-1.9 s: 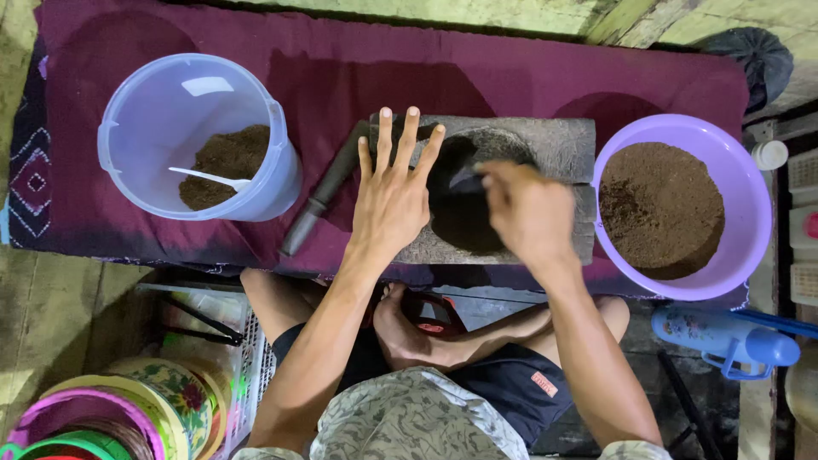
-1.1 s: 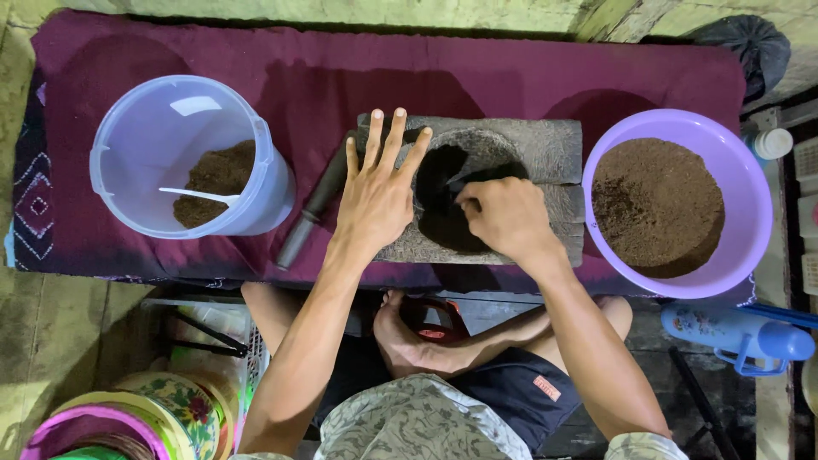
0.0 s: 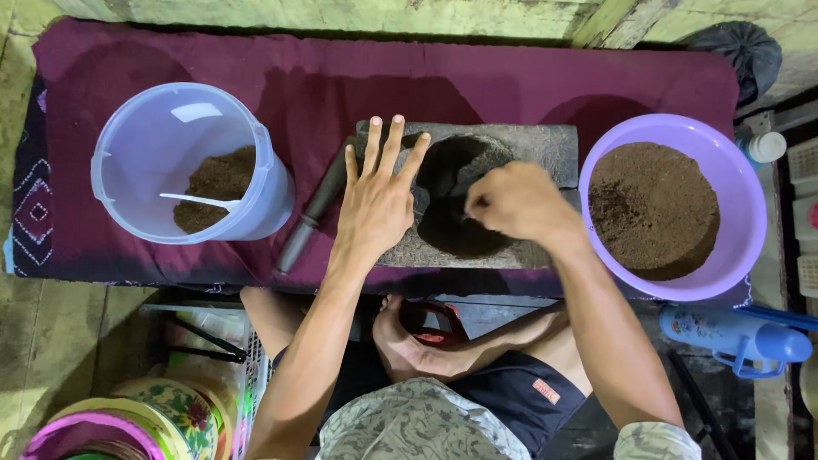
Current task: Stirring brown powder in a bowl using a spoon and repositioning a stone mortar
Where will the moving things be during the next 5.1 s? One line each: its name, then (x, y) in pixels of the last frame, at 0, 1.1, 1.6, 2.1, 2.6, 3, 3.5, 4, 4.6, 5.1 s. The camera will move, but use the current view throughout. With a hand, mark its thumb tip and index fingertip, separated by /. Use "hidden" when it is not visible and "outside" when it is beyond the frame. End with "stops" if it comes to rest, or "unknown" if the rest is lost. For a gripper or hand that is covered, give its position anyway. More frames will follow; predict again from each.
metal spoon: (470, 204) (485, 222) (483, 212) (485, 204) (484, 190) (492, 174) (524, 186) (576, 196) (737, 243) (698, 233)
left hand: (401, 195)/(427, 137) (404, 199)/(425, 140) (403, 200)/(424, 139) (404, 201)/(425, 140) (402, 199)/(424, 141) (405, 201)/(424, 142) (440, 152)/(430, 127) (460, 129)/(499, 118) (631, 150)/(661, 149) (642, 174)/(646, 171)
right hand: (474, 213)/(471, 211) (491, 218)/(488, 213) (501, 216)/(499, 213) (511, 209)/(509, 210) (504, 196)/(506, 195) (510, 184)/(514, 181) (545, 196)/(549, 187) (605, 205)/(609, 196) (769, 261)/(771, 250) (701, 255)/(706, 248)

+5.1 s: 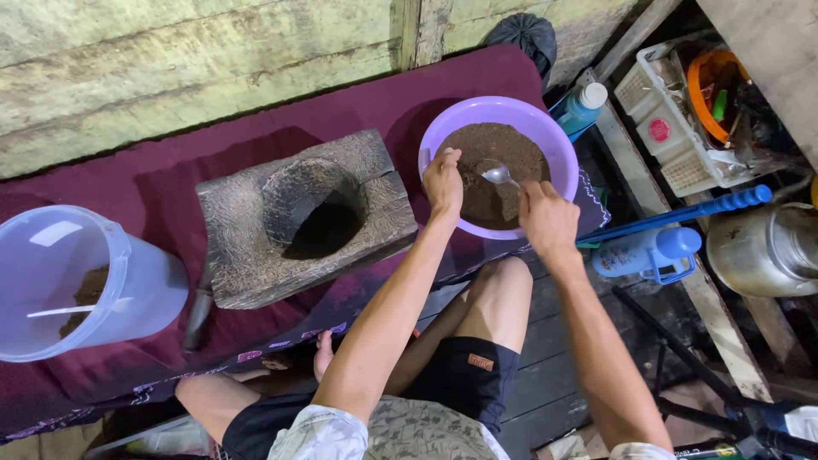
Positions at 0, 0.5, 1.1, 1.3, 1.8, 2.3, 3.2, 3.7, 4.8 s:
metal spoon: (511, 181) (509, 179) (350, 192) (310, 199) (299, 203) (316, 227) (325, 232) (341, 272) (348, 244)
gray rectangular mortar: (308, 216) (308, 216) (308, 216) (304, 221) (309, 229) (314, 242) stops
left hand: (452, 152)/(459, 149) (450, 155)/(452, 151) (244, 199)/(220, 169) (249, 218)/(226, 183) (249, 238)/(226, 193) (249, 248)/(227, 206) stops
right hand: (521, 197)/(523, 190) (523, 201)/(525, 198) (375, 200)/(378, 195) (328, 205)/(323, 197) (314, 212)/(308, 205) (330, 234)/(337, 234) (355, 246)/(338, 231) (365, 288)/(359, 279) (371, 248)/(368, 245)

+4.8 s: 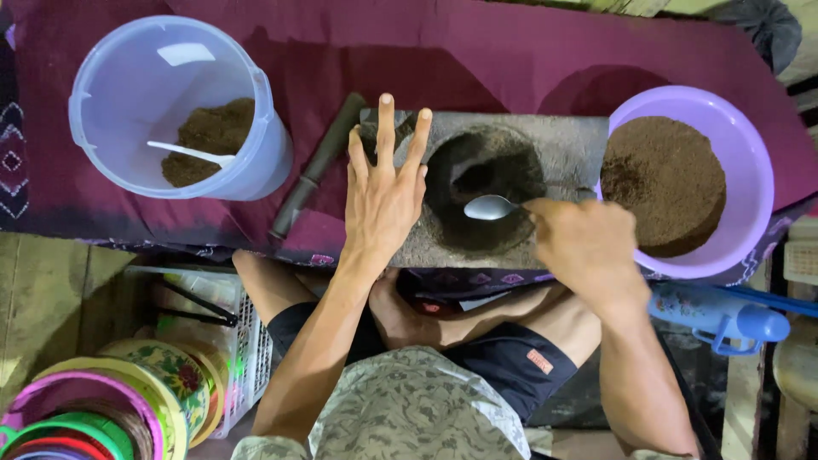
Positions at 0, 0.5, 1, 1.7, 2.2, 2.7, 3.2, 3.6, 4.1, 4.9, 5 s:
metal spoon: (515, 207) (486, 222) (491, 217) (501, 216) (509, 197) (528, 206) (500, 189) (491, 205) (483, 213) (482, 201) (485, 196)
right hand: (544, 225)/(536, 217) (502, 242)/(501, 237) (522, 220)/(512, 235) (526, 224)/(528, 223) (534, 208)/(529, 199) (564, 207)/(549, 204) (524, 207)/(519, 195) (513, 212)/(505, 208) (495, 235)/(503, 231) (503, 214)/(500, 216) (500, 212)/(502, 214)

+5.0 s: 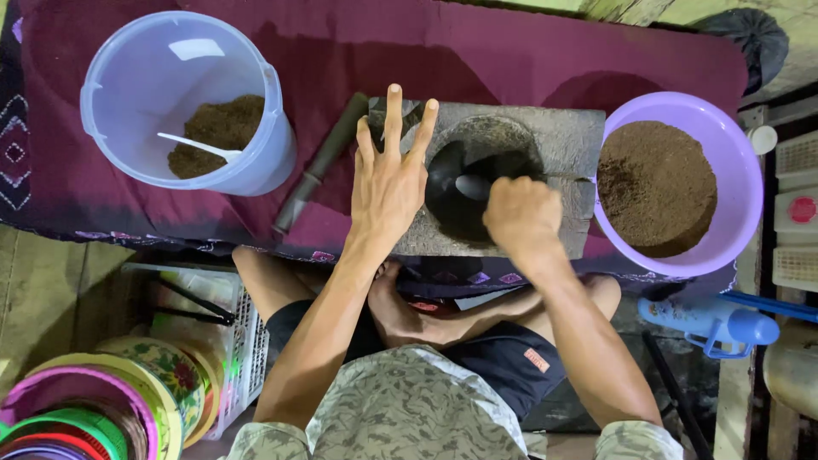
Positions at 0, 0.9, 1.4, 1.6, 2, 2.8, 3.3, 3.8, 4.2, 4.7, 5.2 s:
metal spoon: (486, 193) (479, 159) (488, 183) (490, 188) (493, 206) (497, 212) (499, 200) (509, 196) (571, 174) (739, 203) (689, 215)
gray rectangular mortar: (482, 180) (481, 180) (482, 181) (481, 181) (480, 179) (483, 165) (484, 152) stops
left hand: (411, 162)/(432, 105) (413, 163)/(429, 103) (410, 163)/(428, 102) (411, 164)/(428, 102) (409, 162)/(428, 102) (414, 148)/(432, 84) (421, 138)/(432, 72) (438, 107)/(428, 80) (501, 103)/(519, 93) (666, 115)/(686, 124) (693, 153)/(666, 160)
right hand: (501, 208)/(502, 211) (511, 175)/(496, 166) (510, 189)/(504, 179) (506, 211)/(506, 185) (524, 218)/(515, 210) (539, 215)/(512, 207) (540, 194)/(520, 197) (546, 189)/(529, 189) (621, 169)/(595, 170) (807, 216)/(760, 205) (710, 230)/(699, 222)

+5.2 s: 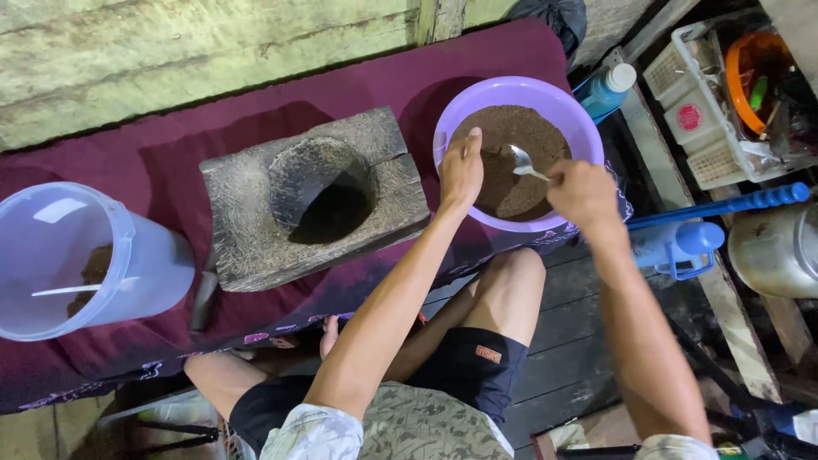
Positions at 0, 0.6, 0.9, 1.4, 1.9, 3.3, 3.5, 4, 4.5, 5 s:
metal spoon: (536, 174) (522, 167) (506, 128) (337, 158) (315, 152) (316, 245) (324, 238) (327, 229) (328, 211) (329, 203)
gray rectangular mortar: (317, 197) (317, 197) (317, 197) (317, 197) (315, 201) (316, 213) stops
left hand: (478, 130)/(478, 141) (450, 118)/(471, 124) (418, 124)/(414, 96) (198, 167)/(212, 168) (247, 211)/(238, 158) (249, 221)/(235, 171) stops
right hand: (555, 179)/(547, 176) (540, 197)/(536, 179) (529, 165)/(525, 147) (363, 177)/(346, 156) (357, 172)/(328, 151) (324, 244)/(314, 243) (334, 235)/(328, 234) (341, 226)/(336, 227) (346, 218)/(340, 214) (355, 203)/(343, 196)

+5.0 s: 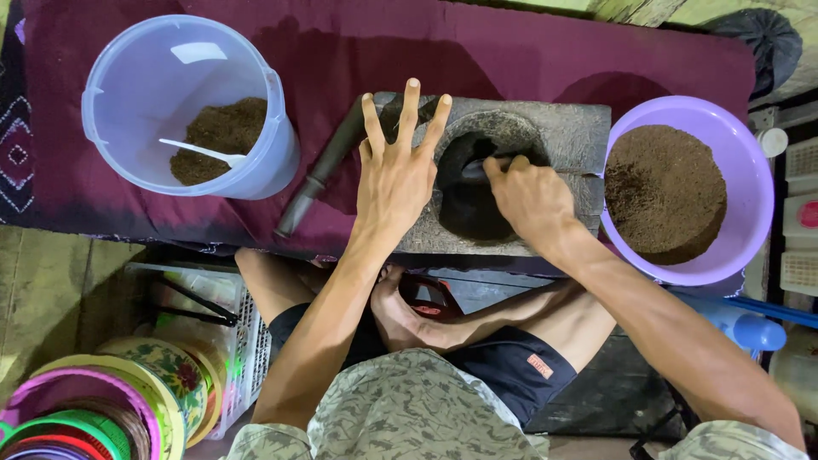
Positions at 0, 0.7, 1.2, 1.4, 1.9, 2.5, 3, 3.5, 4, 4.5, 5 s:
metal spoon: (483, 164) (495, 190) (495, 213) (495, 220) (495, 222) (517, 189) (654, 183) (754, 224) (705, 213) (644, 120) (501, 139)
left hand: (416, 157)/(444, 98) (419, 159)/(445, 98) (421, 159)/(444, 98) (421, 159)/(445, 95) (422, 156)/(448, 95) (424, 144)/(446, 83) (545, 108)/(552, 90) (692, 151)/(688, 149) (681, 179)/(680, 161) (478, 112)/(483, 77) (416, 154)/(428, 95)
right hand: (515, 177)/(500, 162) (519, 208)/(502, 185) (532, 215)/(526, 220) (533, 220)/(522, 227) (518, 213)/(505, 219) (550, 180)/(528, 181) (699, 184)/(665, 188) (797, 239)/(767, 235) (706, 247)/(715, 242) (660, 155)/(659, 132) (516, 155)/(506, 140)

